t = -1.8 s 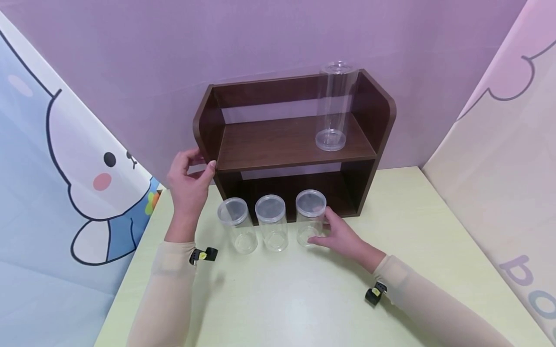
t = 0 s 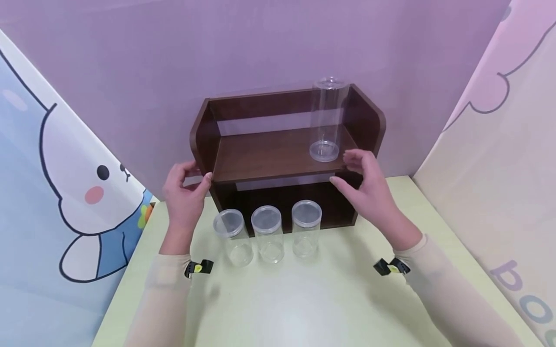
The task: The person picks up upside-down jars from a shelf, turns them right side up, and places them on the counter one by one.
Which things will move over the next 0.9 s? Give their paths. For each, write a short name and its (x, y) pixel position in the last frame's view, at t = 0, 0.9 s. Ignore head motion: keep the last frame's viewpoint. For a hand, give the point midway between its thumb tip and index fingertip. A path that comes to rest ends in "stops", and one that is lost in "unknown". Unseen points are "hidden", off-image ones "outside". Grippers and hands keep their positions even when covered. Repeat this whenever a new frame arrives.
right hand: (337, 168) (328, 131)

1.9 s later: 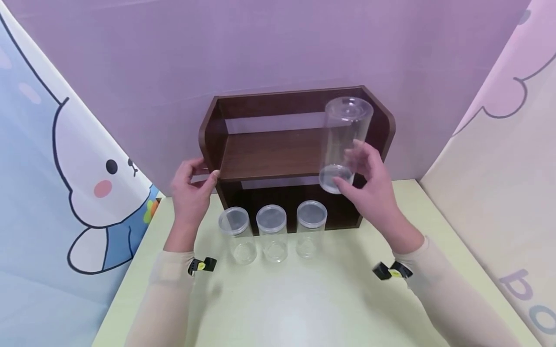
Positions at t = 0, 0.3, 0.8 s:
clear plastic jar with lid: (342, 145) (342, 173) (326, 196)
right hand: (341, 162) (342, 188) (330, 212)

